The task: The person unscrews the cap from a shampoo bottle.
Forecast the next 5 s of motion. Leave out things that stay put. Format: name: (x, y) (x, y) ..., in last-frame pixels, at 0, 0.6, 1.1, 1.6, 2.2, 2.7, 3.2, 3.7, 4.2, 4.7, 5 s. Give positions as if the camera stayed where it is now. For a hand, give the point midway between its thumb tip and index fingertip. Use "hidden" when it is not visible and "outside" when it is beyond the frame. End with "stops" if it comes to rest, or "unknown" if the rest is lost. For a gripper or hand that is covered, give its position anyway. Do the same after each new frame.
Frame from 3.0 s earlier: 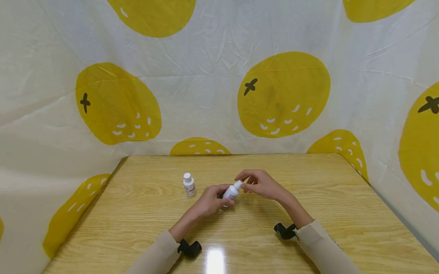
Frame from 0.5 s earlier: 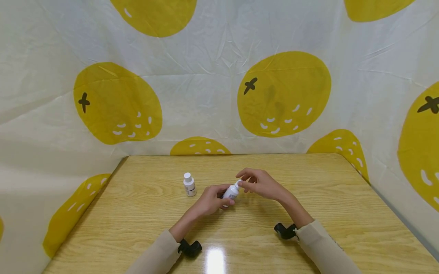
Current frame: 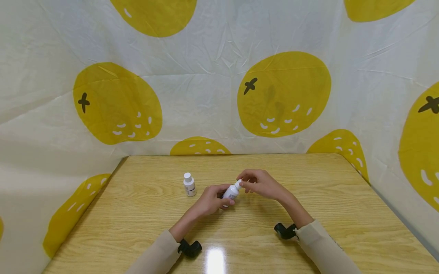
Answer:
small white shampoo bottle: (231, 193) (231, 193) (231, 193) (231, 194) (231, 194) (230, 193) (230, 193) (229, 192) (229, 187) (227, 176) (229, 171)
white screw cap: (239, 183) (238, 183) (239, 184) (238, 184) (239, 184) (243, 181) (247, 178) stops
left hand: (241, 196) (241, 196) (241, 196) (240, 196) (241, 196) (240, 196) (237, 195) (237, 192) (237, 186) (234, 175) (236, 170)
right hand: (242, 184) (243, 184) (243, 185) (242, 184) (243, 186) (247, 182) (251, 180) stops

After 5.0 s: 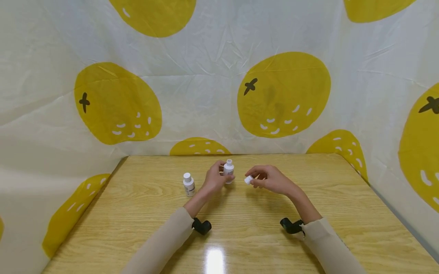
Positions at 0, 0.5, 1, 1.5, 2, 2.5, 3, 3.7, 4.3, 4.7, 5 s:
small white shampoo bottle: (228, 171) (229, 166) stops
white screw cap: (248, 180) (248, 180) (248, 181) (248, 181) (248, 181) (248, 181) (248, 181) (249, 178) (249, 173) (246, 167) (246, 166)
left hand: (236, 171) (236, 164) (234, 161) (235, 161) (235, 162) (235, 163) (235, 163) (230, 167) (228, 178) (224, 185) (215, 193)
right hand: (252, 180) (252, 181) (252, 181) (252, 182) (252, 182) (252, 182) (253, 183) (253, 178) (252, 172) (250, 167) (249, 165)

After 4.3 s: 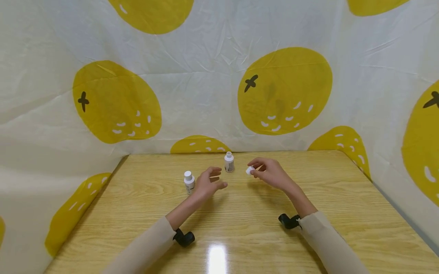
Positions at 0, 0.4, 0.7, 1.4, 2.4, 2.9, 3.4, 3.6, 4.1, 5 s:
small white shampoo bottle: (189, 182) (189, 182) (189, 182) (189, 182) (190, 183) (190, 184) (190, 183) (190, 183) (190, 182) (207, 184)
left hand: (229, 176) (225, 183) (216, 191) (194, 195) (195, 184) (196, 184) (196, 185) (196, 185) (196, 183) (213, 183)
right hand: (253, 170) (251, 165) (250, 163) (249, 163) (248, 166) (248, 167) (251, 168) (252, 168) (255, 167) (248, 178)

